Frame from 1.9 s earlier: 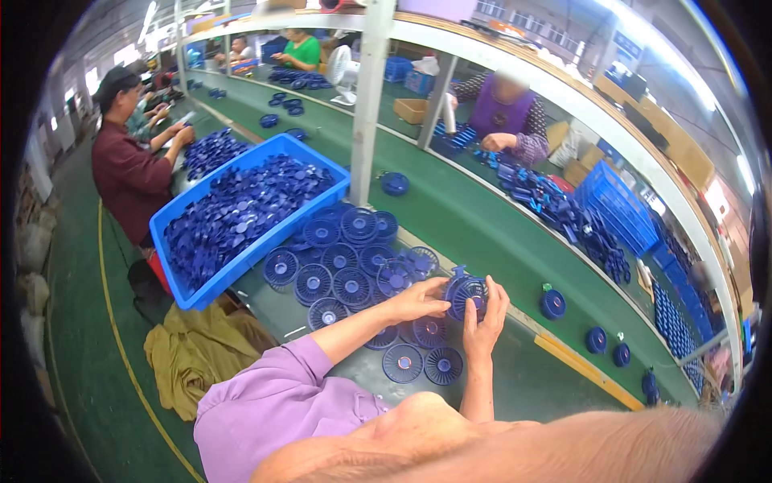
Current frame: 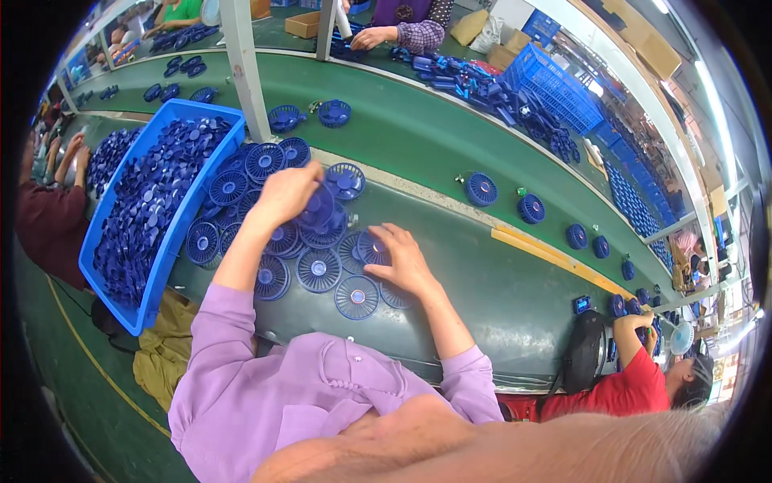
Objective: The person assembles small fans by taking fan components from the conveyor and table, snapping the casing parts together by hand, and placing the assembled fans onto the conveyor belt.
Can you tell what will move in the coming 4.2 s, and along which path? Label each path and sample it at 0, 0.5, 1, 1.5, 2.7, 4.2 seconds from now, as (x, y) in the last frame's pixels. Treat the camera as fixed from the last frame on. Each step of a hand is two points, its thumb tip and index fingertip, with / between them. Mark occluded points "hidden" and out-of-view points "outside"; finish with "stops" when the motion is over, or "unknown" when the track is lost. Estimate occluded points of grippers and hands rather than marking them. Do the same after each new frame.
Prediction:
blue fan body: (316, 208) (355, 215) (366, 217) (386, 205) (580, 196) (580, 196)
blue fan body: (334, 114) (334, 114) (334, 114) (334, 114) (380, 153) (401, 192)
round blue fan grille: (373, 249) (364, 218) (363, 219) (377, 209) hidden hidden
round blue fan grille: (398, 290) (398, 290) (398, 290) (398, 290) (406, 281) (423, 197)
left hand: (310, 184)/(312, 176) (334, 204)/(345, 200) (347, 212)/(347, 192) (383, 219)/(371, 183) (377, 135)/(375, 129) (404, 183)/(405, 173)
right hand: (370, 269)/(373, 227) (354, 241)/(377, 192) (354, 238)/(374, 198) (385, 207)/(368, 200) (396, 295)/(399, 269) (409, 198)/(425, 179)

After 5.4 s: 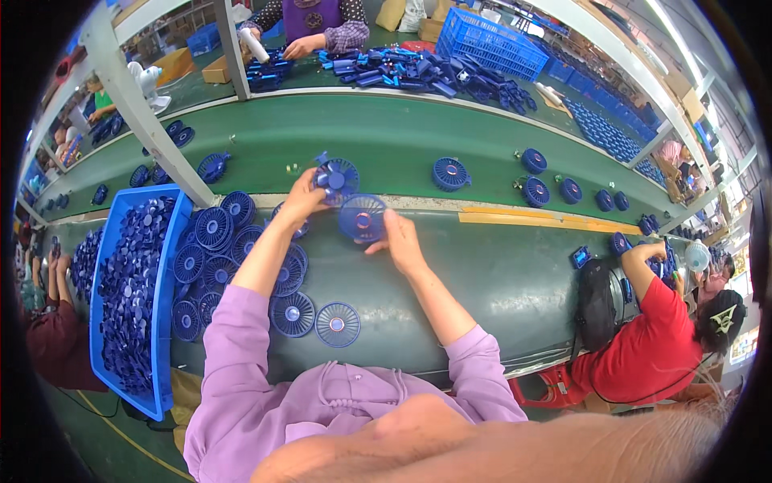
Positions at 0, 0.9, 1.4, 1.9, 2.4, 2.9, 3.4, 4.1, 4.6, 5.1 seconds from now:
blue fan body: (335, 180) (343, 223) (340, 233) (345, 233) (348, 237) (339, 236) (331, 232) (466, 185) stops
blue fan body: (291, 221) (291, 221) (291, 221) (291, 221) (291, 221) (291, 221) (291, 221) (293, 222) (279, 189) (327, 230)
round blue fan grille: (362, 219) (345, 223) (338, 230) (341, 230) (337, 235) hidden hidden hidden hidden hidden
round blue fan grille: (338, 324) (338, 324) (338, 324) (338, 324) (338, 324) (338, 324) (338, 324) (338, 324) (348, 262) (338, 229)
left hand: (323, 194)/(325, 169) (317, 206)/(333, 197) (298, 220)/(317, 202) (305, 214)/(320, 199) (302, 213)/(321, 206) (335, 236)/(313, 214) (324, 232)/(320, 211) (301, 217)/(313, 201) (259, 180)/(260, 164) (302, 228)/(316, 223)
right hand: (384, 212)/(366, 217) (339, 236)/(348, 191) (333, 260)/(341, 197) (326, 258)/(345, 197) (323, 263)/(322, 215) (341, 239)/(330, 207) (337, 240)/(335, 206) (348, 334)/(330, 288) (347, 288)/(346, 238) (328, 250)/(348, 197)

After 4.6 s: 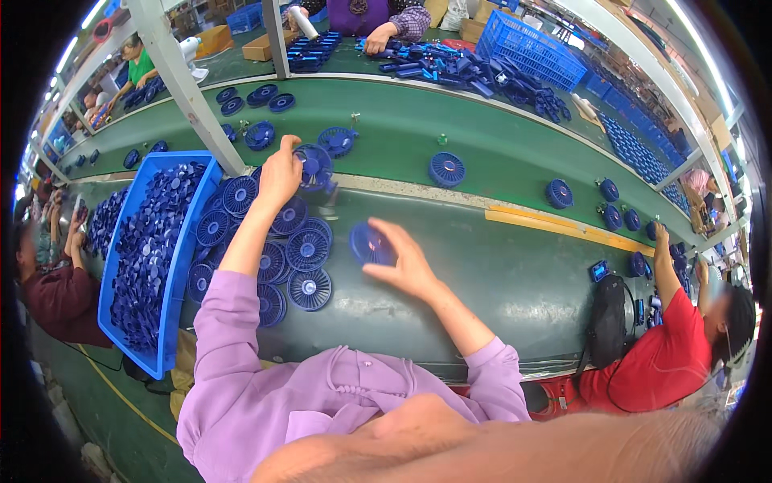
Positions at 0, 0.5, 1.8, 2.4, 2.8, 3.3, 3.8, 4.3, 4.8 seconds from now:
blue fan body: (311, 167) (354, 210) (442, 160) (466, 167) stops
blue fan body: (337, 141) (337, 141) (337, 141) (374, 143) (336, 130) (239, 182) (293, 205) (297, 203) (308, 201)
round blue fan grille: (372, 244) (365, 210) hidden hidden hidden hidden hidden hidden hidden
round blue fan grille: hidden hidden hidden hidden (324, 246) (368, 205) (354, 179) (345, 184) (346, 185)
left hand: (292, 156)/(294, 141) (330, 206)/(344, 203) (379, 171)/(366, 151) (388, 143)/(385, 143) (351, 125)/(361, 128) (258, 163)/(285, 143) (327, 169)/(345, 158) stops
right hand: (366, 271)/(372, 221) (353, 231)/(378, 182) (423, 170)/(445, 152) (327, 270)/(316, 232) (325, 253)/(321, 238) (372, 184)/(372, 175) (347, 199)/(350, 182) (340, 195)/(347, 158) (333, 211)/(345, 159)

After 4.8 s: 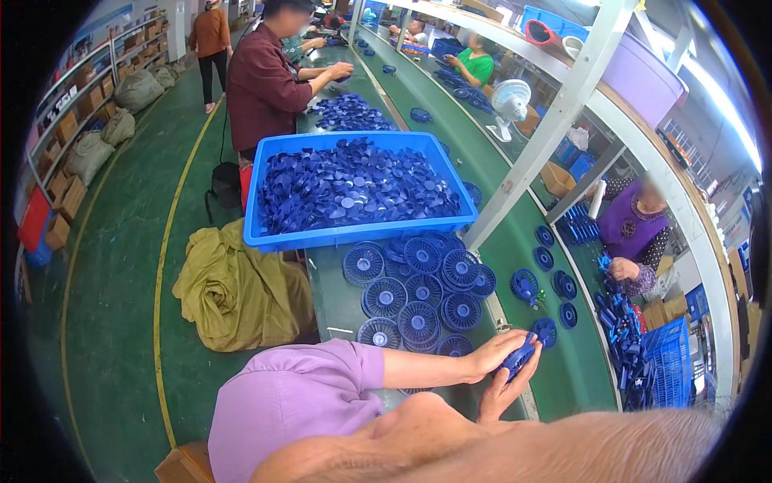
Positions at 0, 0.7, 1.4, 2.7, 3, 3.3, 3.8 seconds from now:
blue fan body: (516, 357) (522, 357) (520, 361) (572, 448) stops
round blue fan grille: (567, 314) (567, 314) (567, 314) (567, 314) (609, 352) (602, 359) (582, 377)
left hand: (521, 339)/(532, 339) (524, 348)/(537, 335) (521, 360)/(529, 347) (475, 402)/(489, 392) stops
right hand: (503, 369)/(539, 346) (516, 369)/(539, 343) (517, 385)/(531, 346) (561, 368)/(575, 367) (568, 356)/(587, 353) (572, 372)/(582, 373) (551, 387)/(565, 384)

